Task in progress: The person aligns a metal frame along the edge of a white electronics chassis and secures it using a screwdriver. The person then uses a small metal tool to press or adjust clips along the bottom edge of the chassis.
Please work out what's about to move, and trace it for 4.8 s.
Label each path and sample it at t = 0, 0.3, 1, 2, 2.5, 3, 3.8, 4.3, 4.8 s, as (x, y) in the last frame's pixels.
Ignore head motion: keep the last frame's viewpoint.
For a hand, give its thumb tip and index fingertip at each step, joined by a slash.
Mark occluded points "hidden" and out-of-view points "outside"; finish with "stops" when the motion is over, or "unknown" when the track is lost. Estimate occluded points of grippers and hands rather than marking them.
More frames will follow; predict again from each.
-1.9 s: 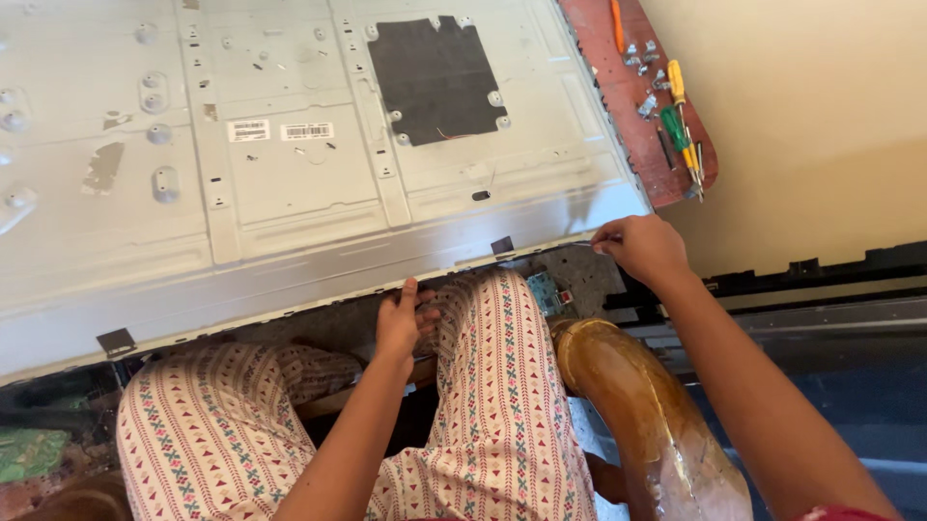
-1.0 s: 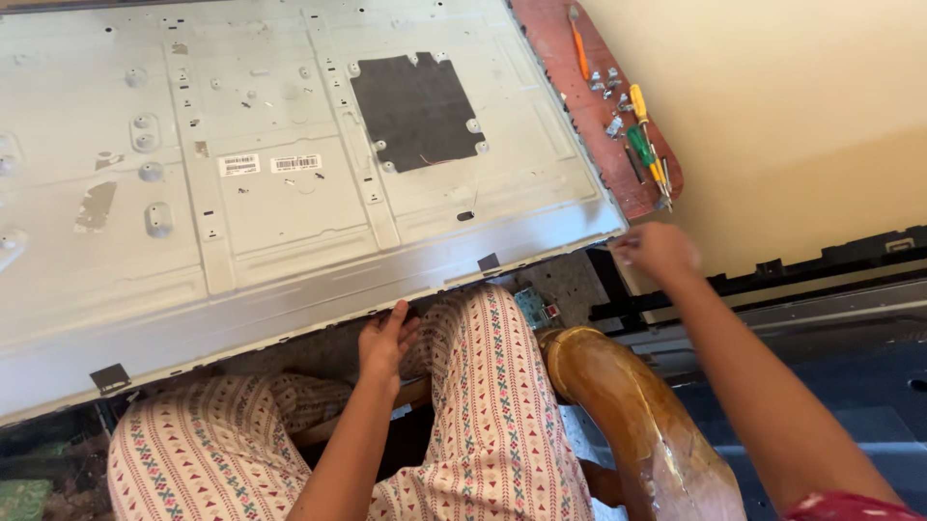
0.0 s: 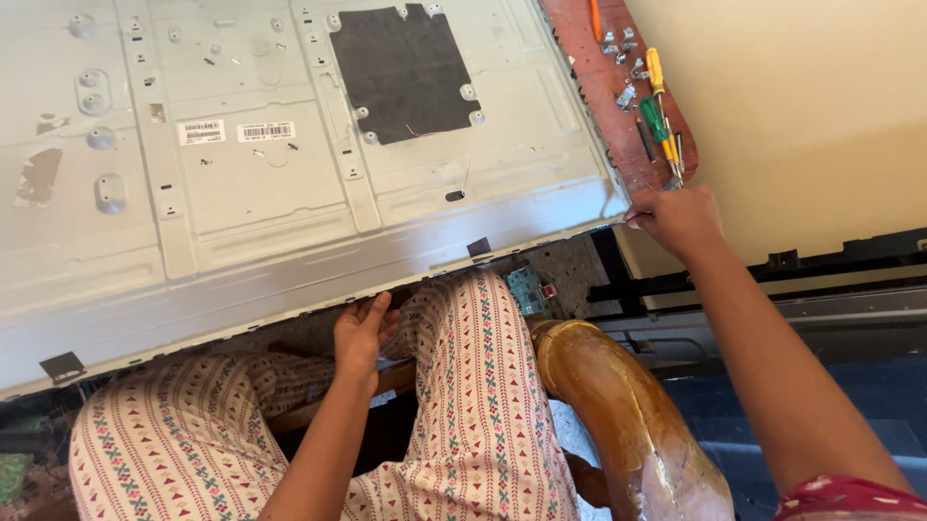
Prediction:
thin metal pry tool: (632, 217) (632, 217) hidden (654, 208) hidden hidden (632, 217) (709, 195) (681, 205)
left hand: (387, 293)/(386, 295) (386, 293)/(384, 294) (390, 291)/(387, 293) (397, 290)/(393, 293) (389, 301)/(386, 300) (387, 299)/(384, 298) (386, 301)/(382, 300) (378, 308)/(375, 311) (378, 308)/(376, 310)
right hand: (632, 220)/(634, 217) (636, 218)/(636, 221) (633, 215)/(629, 225) (681, 179)/(660, 179) (582, 234)/(590, 234) (649, 181)/(636, 197) (639, 192)/(629, 210) (706, 187)/(686, 203) (686, 193)/(668, 211)

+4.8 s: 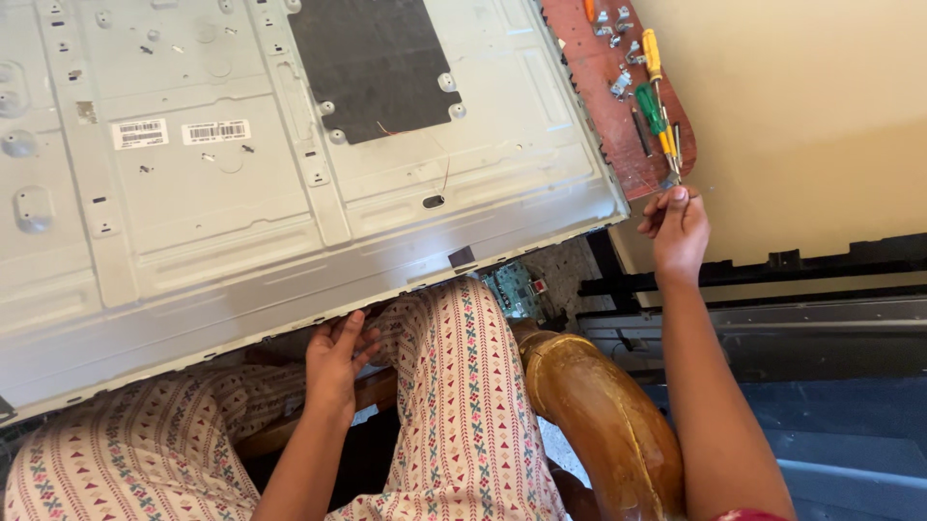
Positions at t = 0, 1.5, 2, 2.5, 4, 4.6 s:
thin metal pry tool: (678, 200) (635, 215) (617, 238) hidden (683, 271) (566, 276)
white metal TV chassis: (188, 145) (180, 126) (309, 77) hidden (395, 60) (398, 61)
left hand: (358, 314)/(357, 315) (343, 295)/(336, 287) (388, 300)/(395, 276) unknown
right hand: (683, 187)/(664, 205) (647, 204)/(624, 221) (606, 238)/(588, 248) (529, 289)/(526, 267) (659, 258)/(645, 258) (584, 261)/(560, 256)

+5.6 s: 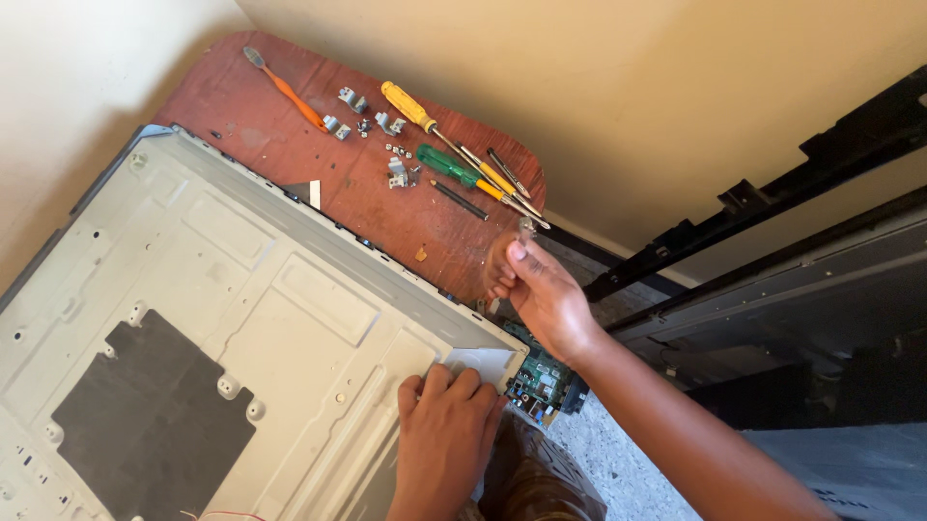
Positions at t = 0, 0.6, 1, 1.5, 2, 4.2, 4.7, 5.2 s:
thin metal pry tool: (507, 282) (496, 284) (489, 284) (535, 244) (575, 223) hidden hidden hidden
white metal TV chassis: (167, 384) (155, 408) (97, 477) (70, 491) (79, 494) outside outside outside
left hand: (505, 402)/(488, 406) (508, 396)/(495, 397) (512, 381)/(503, 379) (508, 367)/(499, 363) (501, 374)/(500, 359) outside outside outside
right hand: (519, 243)/(517, 273) (485, 301)/(477, 299) (481, 278)/(484, 282) (531, 243)/(520, 261) (571, 237)/(567, 247) unknown

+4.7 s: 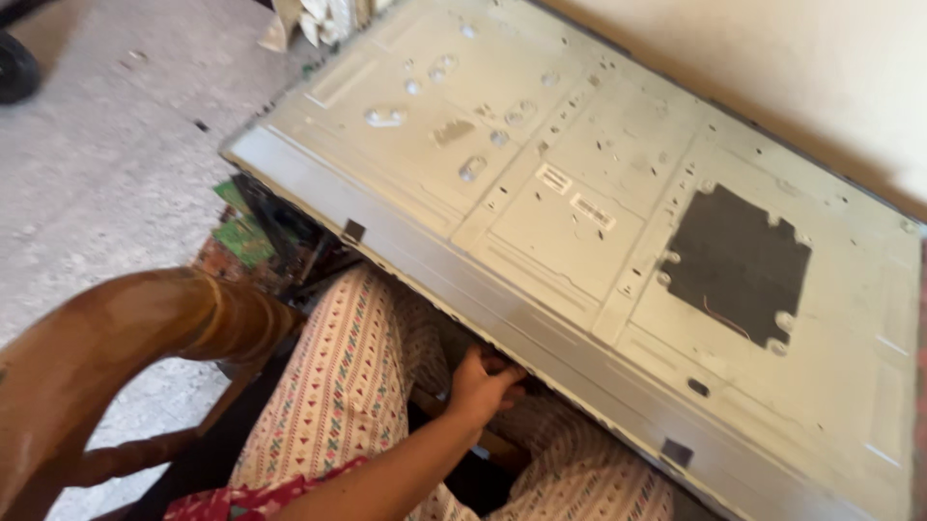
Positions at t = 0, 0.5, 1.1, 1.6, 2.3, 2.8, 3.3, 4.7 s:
white metal TV chassis: (577, 185) (584, 195) (554, 197) (549, 184) (560, 187) (561, 191) (565, 193) (534, 189)
left hand: (522, 368)/(500, 351) (527, 381)/(503, 370) outside outside outside outside outside outside

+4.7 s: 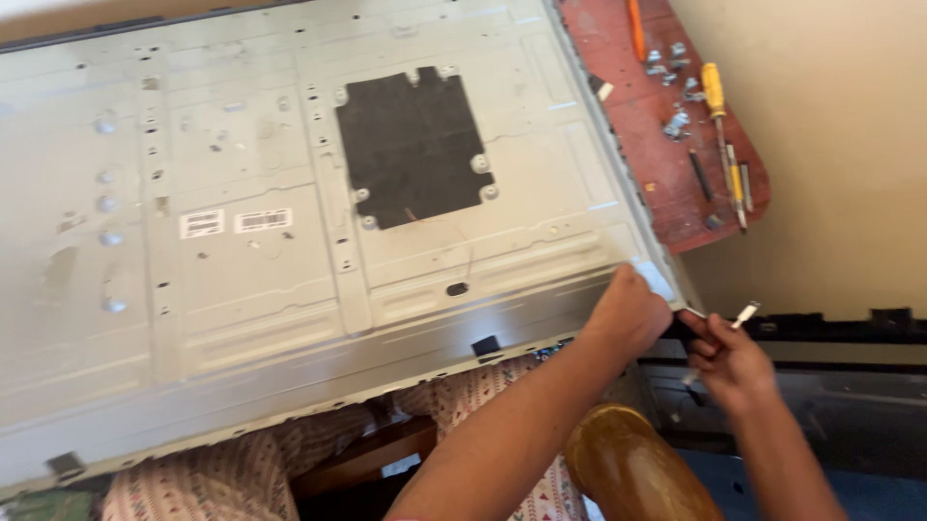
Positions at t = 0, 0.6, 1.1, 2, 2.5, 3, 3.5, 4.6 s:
thin metal pry tool: (724, 340) (747, 368) (744, 374) (400, 326) (385, 361) (392, 341) (336, 375) (258, 381)
green-handled screwdriver: (692, 311) (686, 318) (688, 318) (671, 337) (671, 337) (671, 337) (671, 337) hidden
white metal TV chassis: (239, 210) (236, 212) (239, 207) (308, 184) (308, 177) (304, 172) (295, 168) (268, 174)
left hand: (648, 318)/(638, 319) (641, 321)/(639, 323) (636, 303)/(642, 289) (403, 379)/(417, 374) (404, 365)/(420, 362) (387, 359)/(399, 354) (363, 353)/(355, 346) (276, 360)/(300, 349)
right hand: (715, 311)/(708, 317) (735, 340)/(732, 347) (738, 351)/(726, 356) (388, 331)/(398, 318) (370, 369)/(369, 356) (374, 350)/(380, 338) (313, 385)/(312, 372) (255, 387)/(256, 375)

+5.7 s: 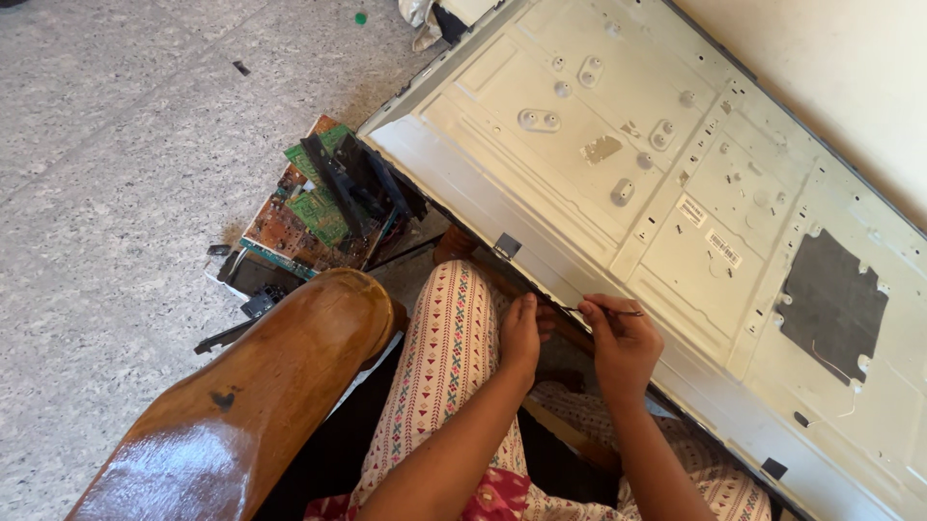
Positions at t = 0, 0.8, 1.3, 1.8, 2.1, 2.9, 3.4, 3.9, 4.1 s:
thin metal pry tool: (603, 310) (593, 309) (572, 300) (591, 287) (590, 325) (597, 305) (581, 289) stops
left hand: (529, 295)/(543, 300) (528, 298)/(542, 302) (533, 295)/(538, 296) (553, 292)/(532, 283) (527, 286)/(524, 284) (549, 292)/(525, 288) (515, 308)/(530, 309) stops
right hand: (587, 305)/(591, 297) (581, 303)/(585, 296) (566, 294)/(570, 287) (582, 276)/(582, 275) (579, 321)/(581, 312) (587, 300)/(590, 294) (565, 285)/(566, 278) stops

